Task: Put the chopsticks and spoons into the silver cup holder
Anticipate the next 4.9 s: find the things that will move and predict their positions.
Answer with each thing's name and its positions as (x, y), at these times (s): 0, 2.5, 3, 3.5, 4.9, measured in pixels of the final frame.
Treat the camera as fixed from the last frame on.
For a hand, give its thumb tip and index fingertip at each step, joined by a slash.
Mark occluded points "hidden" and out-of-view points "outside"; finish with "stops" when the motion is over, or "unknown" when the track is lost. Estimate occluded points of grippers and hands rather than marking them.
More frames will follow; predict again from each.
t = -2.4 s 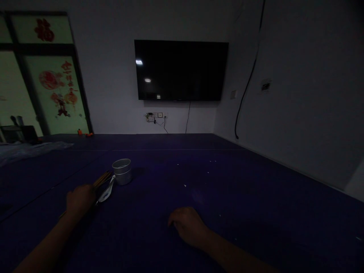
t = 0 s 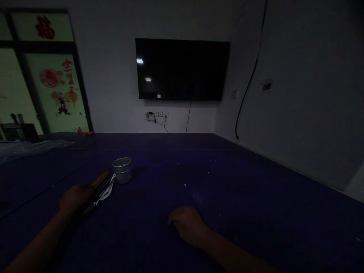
bundle of wooden chopsticks: hidden hidden (159, 187) (165, 189) (164, 204)
right hand: (178, 222)/(167, 227) (173, 210)/(164, 195) (169, 214)/(161, 198) (171, 210)/(163, 209) (169, 221)/(157, 214)

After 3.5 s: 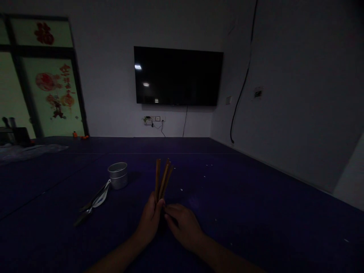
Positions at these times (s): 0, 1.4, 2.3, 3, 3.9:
bundle of wooden chopsticks: (160, 194) (160, 210) (159, 211) (157, 214) (158, 214)
left hand: (163, 198)/(164, 197) (163, 202)/(169, 205) (160, 204)/(165, 206) (154, 208)/(156, 207) (158, 207)/(158, 207)
right hand: (166, 216)/(159, 215) (164, 228)/(152, 220) (162, 237)/(149, 229) (167, 237)/(146, 236) (165, 232)/(155, 231)

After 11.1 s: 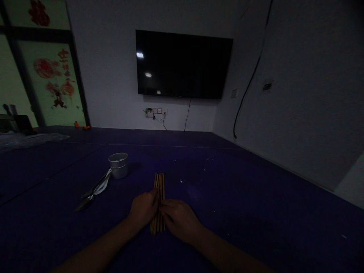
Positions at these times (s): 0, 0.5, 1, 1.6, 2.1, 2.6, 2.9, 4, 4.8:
larger metal spoon: (91, 196) (91, 196) hidden hidden hidden hidden hidden (172, 198) (168, 201)
left hand: (157, 198)/(158, 194) (153, 190)/(153, 189) (106, 178)/(98, 182) (103, 181)/(98, 186) (100, 184)/(99, 187) unknown
right hand: (165, 214)/(160, 218) (164, 213)/(158, 214) (165, 211)/(158, 211) (164, 212)/(157, 212) (164, 212)/(158, 212) (164, 211)/(158, 213) (165, 211)/(158, 212) (175, 196)/(168, 190) (170, 205)/(163, 202)

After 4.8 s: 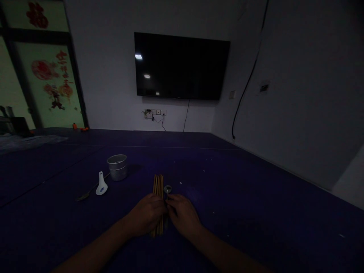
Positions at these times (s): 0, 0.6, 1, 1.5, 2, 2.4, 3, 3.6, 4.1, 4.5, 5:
white ceramic spoon: (102, 184) (102, 184) (102, 184) (102, 183) (103, 174) (165, 209) (174, 200) (177, 204) (176, 202) (174, 203) (174, 205)
left hand: (162, 215)/(167, 216) (125, 176)/(124, 173) (103, 177)/(94, 184) (106, 179)/(98, 188) (103, 169)/(102, 174) (162, 211)/(169, 206) unknown
right hand: (169, 206)/(162, 204) (169, 206)/(160, 201) (168, 206)/(159, 203) (168, 206)/(159, 204) (168, 204)/(160, 203) (174, 195)/(170, 185) (176, 190)/(176, 185) (176, 194)/(173, 188) (177, 194)/(173, 188) (176, 194)/(171, 191) (172, 196)/(165, 191)

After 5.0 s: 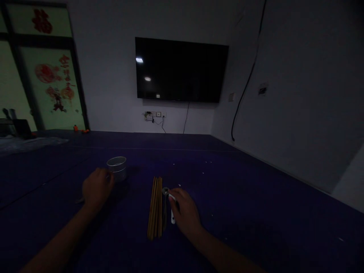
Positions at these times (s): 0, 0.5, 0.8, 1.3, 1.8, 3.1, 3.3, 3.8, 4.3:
slender metal spoon: (81, 200) (76, 180) (73, 168) (127, 175) (182, 183) (181, 203) (179, 192) stops
silver cup holder: (118, 168) (118, 168) (118, 168) (118, 168) (118, 168) (118, 168) (118, 168) (124, 167) (179, 183)
right hand: (170, 198)/(164, 193) (170, 199)/(164, 194) (170, 198)/(165, 190) (174, 200)/(165, 195) (182, 187)/(179, 194) (180, 195)/(176, 203) (176, 195)/(173, 200) (173, 198)/(168, 192) (177, 194)/(191, 173)

